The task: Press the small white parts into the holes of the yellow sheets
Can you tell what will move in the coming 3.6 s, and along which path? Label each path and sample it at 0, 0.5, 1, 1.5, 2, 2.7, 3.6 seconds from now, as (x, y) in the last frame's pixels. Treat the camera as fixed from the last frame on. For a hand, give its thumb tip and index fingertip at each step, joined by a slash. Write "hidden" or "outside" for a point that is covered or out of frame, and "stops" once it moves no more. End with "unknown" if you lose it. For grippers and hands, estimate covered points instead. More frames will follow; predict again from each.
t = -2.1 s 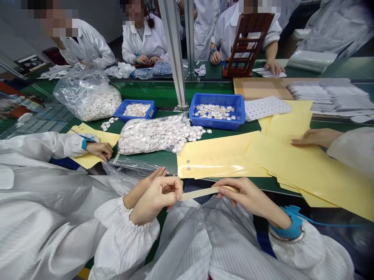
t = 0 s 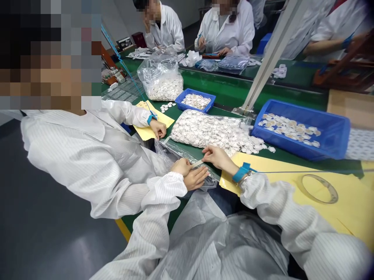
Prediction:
roll of masking tape: (319, 188) (319, 188) (319, 188) (321, 182) (311, 183) (305, 196) hidden
strip of masking tape: (197, 164) (200, 162) (207, 159) (204, 159) stops
strip of masking tape: hidden hidden hidden hidden hidden (270, 178) (194, 154)
left hand: (203, 183)/(210, 181) (203, 182)/(209, 177) (209, 182)/(207, 163) (242, 169)/(244, 166) (289, 182)/(293, 178) (257, 168)/(251, 168) (180, 157)/(179, 161)
right hand: (203, 160)/(203, 154) (206, 159)/(210, 153) (208, 172)/(204, 161) (311, 190)/(314, 189) (306, 199)/(300, 199) (296, 198)/(291, 176) (281, 181)/(294, 163)

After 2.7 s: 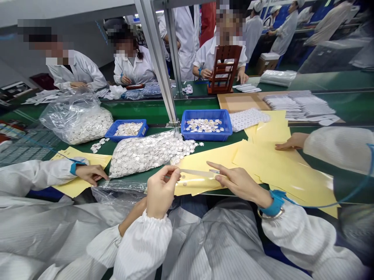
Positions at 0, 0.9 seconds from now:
strip of masking tape: (195, 173) (128, 187)
left hand: (179, 171)/(179, 172) (109, 199)/(114, 202)
right hand: (215, 177)/(209, 162) (213, 167)/(214, 151)

